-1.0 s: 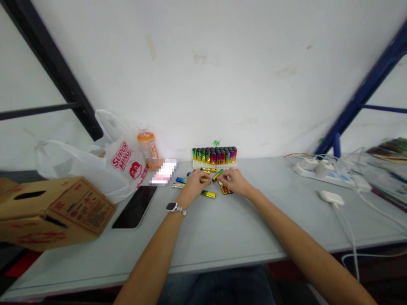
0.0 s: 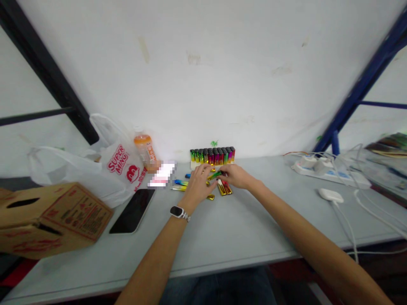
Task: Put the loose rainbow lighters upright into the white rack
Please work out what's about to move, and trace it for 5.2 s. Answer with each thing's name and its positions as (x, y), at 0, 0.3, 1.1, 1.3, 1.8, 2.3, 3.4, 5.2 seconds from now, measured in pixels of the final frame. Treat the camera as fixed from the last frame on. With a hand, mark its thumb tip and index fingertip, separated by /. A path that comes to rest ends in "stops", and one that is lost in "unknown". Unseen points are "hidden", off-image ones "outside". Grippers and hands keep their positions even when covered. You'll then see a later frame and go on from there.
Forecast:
green-yellow lighter: (215, 175) (208, 175) (208, 179) (207, 178) (219, 174) (234, 158) stops
pale green-gold lighter: (221, 187) (221, 187) (221, 187) (221, 187) (221, 185) (220, 184) (219, 177) (217, 180)
left hand: (215, 180)/(216, 169) (215, 176)/(214, 181) (216, 174)/(211, 186) (214, 174)/(212, 184) (222, 176)/(224, 178) (225, 182)/(225, 178) (220, 179)/(216, 182) (210, 167)/(219, 185)
right hand: (218, 177)/(217, 178) (219, 175)/(219, 180) (219, 174)/(220, 184) (220, 174)/(220, 185) (218, 175)/(218, 175) (239, 156)/(238, 155) (235, 163)/(234, 156) (218, 176)/(218, 174)

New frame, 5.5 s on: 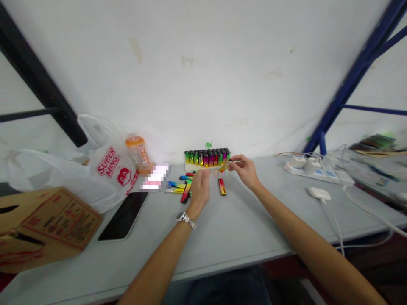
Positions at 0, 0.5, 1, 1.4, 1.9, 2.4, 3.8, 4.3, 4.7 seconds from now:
pale green-gold lighter: (224, 168) (227, 157) stops
red-gold lighter: (222, 186) (222, 186) (222, 186) (222, 186) (222, 186) (218, 196) (211, 177) (207, 178) (207, 178)
left hand: (206, 170)/(211, 174) (210, 173)/(216, 182) (211, 173)/(216, 184) (211, 174)/(217, 184) (208, 176)/(215, 183) (193, 182)/(199, 183) (198, 181)/(203, 184) stops
right hand: (229, 162)/(230, 161) (226, 157)/(225, 155) (228, 155)/(227, 155) (229, 155)/(225, 155) (228, 165)/(224, 154) (212, 185)/(223, 184) (210, 175)/(214, 184) (209, 173)/(215, 186) (207, 174)/(211, 185)

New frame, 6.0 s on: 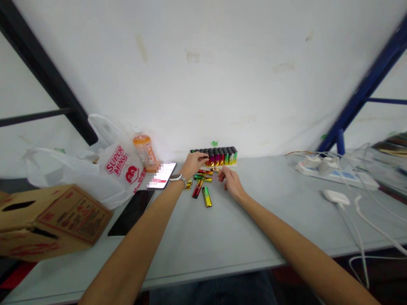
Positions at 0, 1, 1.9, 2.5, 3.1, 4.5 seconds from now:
gold rainbow lighter: (216, 170) (218, 176) (223, 178) (223, 179) (205, 170) (200, 159)
left hand: (208, 159)/(210, 158) (202, 177)/(209, 171) (206, 178)/(213, 178) (209, 179)/(215, 180) (204, 164)/(202, 162) (195, 162)/(202, 150)
right hand: (223, 165)/(218, 178) (221, 180)/(222, 179) (220, 175)/(223, 187) (218, 176)/(222, 188) (219, 172)/(218, 176) (209, 176)/(210, 177)

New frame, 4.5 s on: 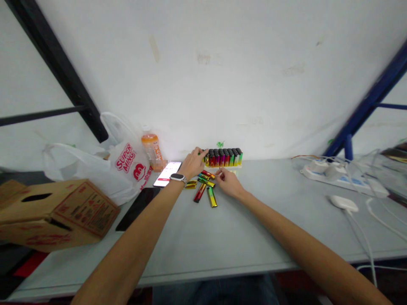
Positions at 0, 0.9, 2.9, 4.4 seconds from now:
red-yellow lighter: (209, 175) (216, 181) (219, 181) (197, 157)
left hand: (201, 161)/(208, 150) (218, 176)/(217, 175) (220, 179)/(219, 179) (193, 156)/(200, 153)
right hand: (215, 176)/(216, 177) (213, 188)/(217, 191) unknown

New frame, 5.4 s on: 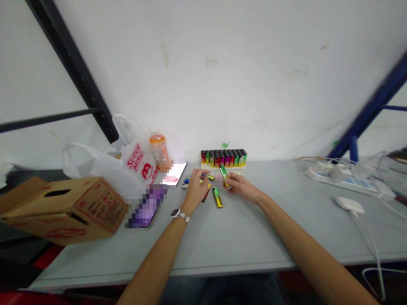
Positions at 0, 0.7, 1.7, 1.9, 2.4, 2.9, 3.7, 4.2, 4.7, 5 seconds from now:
green-yellow lighter: (225, 176) (232, 178) (235, 181) (228, 187) (214, 172) (209, 159) stops
green-yellow lighter: (218, 197) (218, 197) (218, 197) (218, 197) (218, 197) (218, 197) (219, 196) (227, 177) (238, 180) (239, 181)
left hand: (206, 177)/(210, 174) (210, 178)/(214, 178) (216, 179)/(218, 179) (227, 182)/(227, 178) (214, 167)/(211, 165) (209, 157)/(210, 155) (203, 158)/(210, 152) (207, 174)/(214, 174) (212, 183)/(221, 184) (212, 183)/(221, 185)
right hand: (223, 180)/(225, 182) (228, 173)/(228, 185) (227, 178)/(231, 188) (228, 177)/(227, 184) (228, 173)/(228, 173) (222, 178)/(223, 178) (217, 196)/(223, 198) (222, 181)/(225, 181) (228, 175)/(236, 190) (229, 176)/(234, 190)

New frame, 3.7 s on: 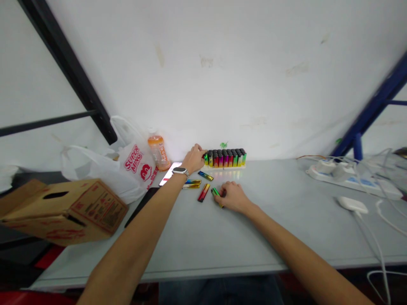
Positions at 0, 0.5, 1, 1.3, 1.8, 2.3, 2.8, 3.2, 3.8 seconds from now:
green-yellow lighter: (217, 197) (224, 178) (235, 181) (236, 182) (234, 183) (222, 179) (209, 159) stops
left hand: (201, 159)/(208, 152) (205, 175)/(212, 174) (210, 183)/(219, 185) (210, 184)/(220, 185) (214, 184)/(221, 183) (219, 175)/(219, 171) (210, 157)/(212, 155) (208, 157)/(210, 156) (201, 164)/(208, 153)
right hand: (215, 197)/(221, 198) (220, 181)/(223, 181) (225, 176)/(234, 191) (226, 177)/(232, 191) (225, 178)/(230, 192) (227, 174)/(222, 185) (226, 174)/(221, 186) (226, 173)/(221, 189) (219, 182)/(220, 189)

